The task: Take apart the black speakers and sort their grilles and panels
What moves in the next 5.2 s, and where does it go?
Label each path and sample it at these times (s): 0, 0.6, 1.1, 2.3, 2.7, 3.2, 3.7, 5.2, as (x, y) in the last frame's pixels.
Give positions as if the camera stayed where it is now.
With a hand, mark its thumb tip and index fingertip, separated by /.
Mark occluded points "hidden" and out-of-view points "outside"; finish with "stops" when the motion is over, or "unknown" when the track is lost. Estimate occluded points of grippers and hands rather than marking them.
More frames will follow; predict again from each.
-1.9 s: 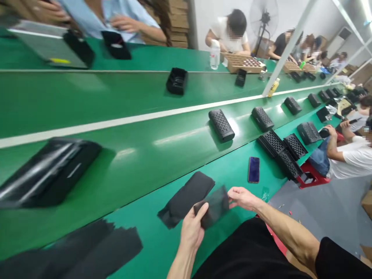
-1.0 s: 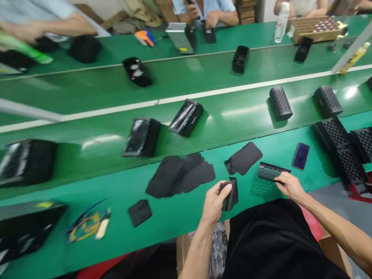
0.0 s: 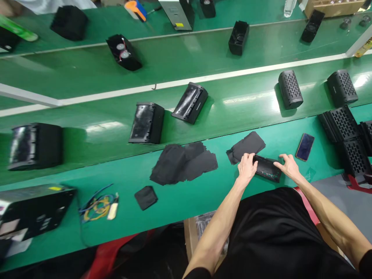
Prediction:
black fabric sheet: (267, 170) (267, 172) (262, 173) (263, 177) (261, 176) (258, 176) (256, 173) (193, 169)
black perforated grille: (267, 168) (267, 172) (262, 172) (263, 176) (261, 175) (258, 175) (256, 172) (193, 169)
black speaker body: (191, 103) (191, 103) (191, 103) (191, 103) (191, 103) (191, 103) (191, 103) (185, 94)
left hand: (255, 162)/(255, 155) (256, 165)/(254, 155) (251, 169)/(249, 166) (241, 173)/(246, 166) (241, 174)/(245, 166) (238, 174)/(242, 165) (236, 172)/(240, 163) (175, 181)/(198, 157)
right hand: (276, 163)/(279, 159) (276, 167)/(273, 166) (273, 165)/(275, 165) (276, 164)/(280, 167) (276, 164)/(281, 167) (274, 166)/(275, 165) (271, 168)/(271, 162) (207, 93)/(214, 97)

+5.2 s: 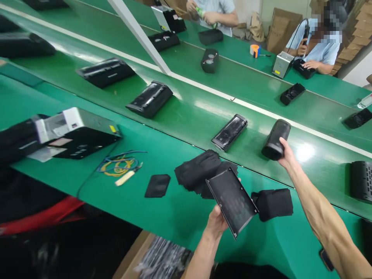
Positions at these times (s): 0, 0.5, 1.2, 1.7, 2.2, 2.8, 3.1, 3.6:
black fabric sheet: (231, 201) (270, 221) hidden hidden hidden hidden hidden hidden
black perforated grille: (231, 201) (270, 221) (272, 227) hidden hidden hidden hidden hidden
black speaker body: (277, 139) (325, 253) outside outside outside outside outside outside
left hand: (215, 208)/(238, 187) (261, 227)/(283, 205) (278, 246)/(290, 211) (288, 245)/(297, 215) (296, 249)/(290, 208) (284, 250)/(287, 202) (287, 252)/(290, 218) outside/(273, 237)
right hand: (284, 141)/(282, 143) (321, 242)/(314, 189) (295, 261)/(307, 207) (304, 276)/(316, 214) outside/(348, 243) outside outside/(334, 233) outside/(327, 264)

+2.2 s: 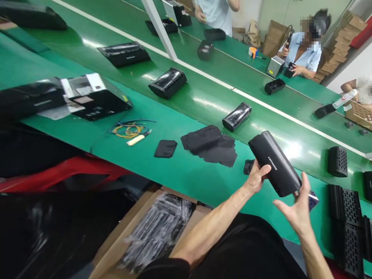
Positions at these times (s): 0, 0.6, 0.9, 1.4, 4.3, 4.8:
black speaker body: (275, 163) (287, 175) (285, 171) (277, 200) (317, 149) (317, 149)
stack of black grilles: (348, 246) (348, 246) (348, 246) (348, 246) (350, 237) (351, 240)
left hand: (273, 168)/(271, 157) (265, 166)/(269, 149) (267, 172)/(272, 164) (259, 199)/(259, 176) unknown
right hand: (279, 188)/(305, 169) (302, 202)/(322, 173) (283, 196)/(298, 165) (289, 225)/(295, 193) (348, 248)/(349, 252) (348, 251)/(350, 258)

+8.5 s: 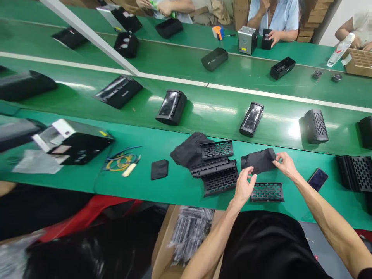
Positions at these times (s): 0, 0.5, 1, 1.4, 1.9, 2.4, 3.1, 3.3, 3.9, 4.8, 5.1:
black perforated grille: (267, 191) (267, 191) (273, 190) (279, 189) (285, 191) (285, 190) (285, 187) (284, 187) (283, 182) (283, 176) (283, 173)
black fabric sheet: (260, 160) (272, 192) (268, 194) (272, 191) (275, 192) (274, 192) (274, 191) (273, 191) (273, 186) (274, 184) (274, 182)
left hand: (254, 176)/(255, 168) (264, 184)/(263, 185) (259, 185)/(260, 184) (263, 182)/(260, 178) (263, 180)/(261, 176) (263, 179)/(261, 175) (261, 180)/(261, 173) (261, 179)/(262, 172) (259, 176)/(260, 168) (259, 176)/(260, 166) (259, 175)/(259, 163)
right hand: (273, 162)/(277, 163) (282, 185)/(284, 189) (281, 186)/(280, 183) (286, 184)/(286, 183) (290, 185)/(289, 185) (290, 187)/(290, 186) (291, 187)/(290, 185) (290, 187)/(290, 184) (292, 188)/(291, 190) (292, 184)/(290, 187) (293, 182)/(290, 184)

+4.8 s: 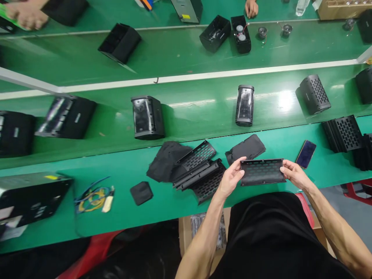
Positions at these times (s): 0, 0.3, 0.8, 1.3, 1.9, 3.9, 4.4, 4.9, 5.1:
black speaker body: (245, 105) (245, 105) (245, 105) (243, 107) (274, 153) (210, 268) (239, 190) (255, 188) (256, 181)
black perforated grille: (263, 171) (262, 169) (238, 155) (214, 163) (229, 168) hidden hidden hidden hidden
black fabric sheet: (263, 173) (262, 171) (238, 156) (214, 163) (229, 168) hidden hidden hidden hidden
left hand: (245, 170)/(246, 158) (244, 170)/(243, 155) (237, 167)/(242, 151) (189, 171)/(222, 149) (208, 174)/(232, 148) (218, 255)/(209, 168) (253, 200)/(245, 150) (253, 197)/(235, 145) (245, 189)/(235, 146)
right hand: (280, 168)/(280, 169) (280, 166)/(280, 168) (262, 146)/(260, 146) (239, 106)/(245, 105) (277, 147)/(271, 128) unknown

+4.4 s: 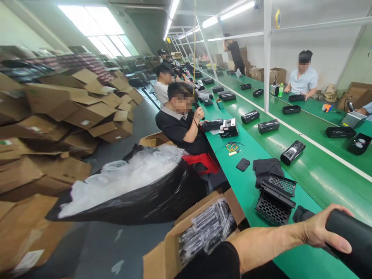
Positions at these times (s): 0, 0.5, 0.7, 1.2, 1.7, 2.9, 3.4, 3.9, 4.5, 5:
black speaker body: (352, 239) (368, 256) (358, 255) outside (370, 276) outside outside stops
black perforated grille: (281, 184) (281, 184) (281, 184) (281, 184) (281, 184) (281, 184) (281, 184) (281, 184) (315, 263) (311, 271)
black fabric sheet: (330, 225) (330, 225) (330, 225) (330, 225) (330, 225) (330, 225) (330, 225) (330, 225) (330, 225) (322, 227)
left hand: (354, 262)/(358, 223) (347, 262)/(344, 210) (337, 248)/(336, 211) (333, 247)/(333, 217) (331, 242)/(329, 223) unknown

